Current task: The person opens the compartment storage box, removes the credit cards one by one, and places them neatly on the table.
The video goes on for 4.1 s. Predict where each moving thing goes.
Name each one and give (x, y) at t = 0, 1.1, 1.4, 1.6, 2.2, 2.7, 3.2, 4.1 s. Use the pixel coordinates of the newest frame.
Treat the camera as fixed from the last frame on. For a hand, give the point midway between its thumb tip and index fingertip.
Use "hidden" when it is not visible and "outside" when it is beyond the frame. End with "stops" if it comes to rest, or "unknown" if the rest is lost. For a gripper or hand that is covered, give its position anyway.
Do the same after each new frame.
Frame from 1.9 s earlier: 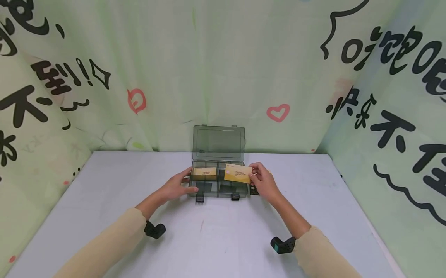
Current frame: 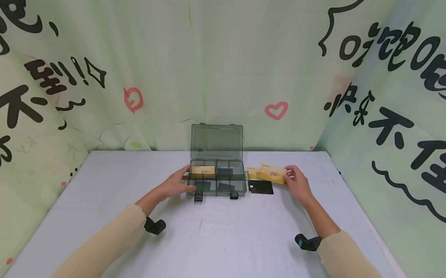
yellow credit card: (272, 174) (283, 175) stops
right hand: (288, 171) (299, 171) (300, 171) (298, 171) (295, 172) (294, 170) (283, 171) (266, 169)

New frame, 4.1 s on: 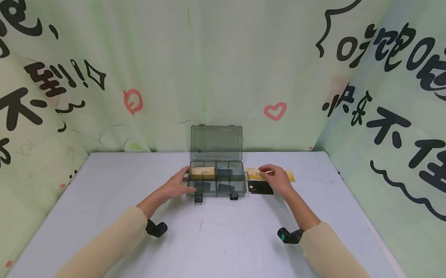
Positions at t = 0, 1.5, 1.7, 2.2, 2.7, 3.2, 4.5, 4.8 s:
right hand: (265, 170) (245, 167) (242, 167) (237, 166) (232, 165) (225, 165) (216, 168) (216, 168)

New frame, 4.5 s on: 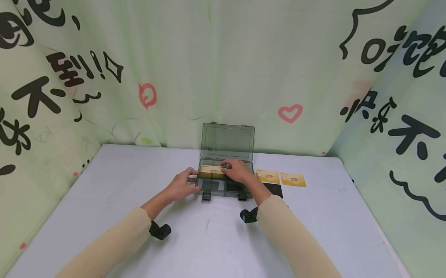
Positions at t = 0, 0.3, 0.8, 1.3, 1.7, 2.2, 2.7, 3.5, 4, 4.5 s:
yellow credit card: (212, 171) (212, 171) (212, 171) (212, 169) (212, 169) (213, 167) (217, 161) (233, 161) (242, 162) (250, 165)
right hand: (226, 167) (226, 167) (225, 168) (226, 166) (229, 167) (230, 164) (233, 159) (250, 159) (259, 160) (266, 163)

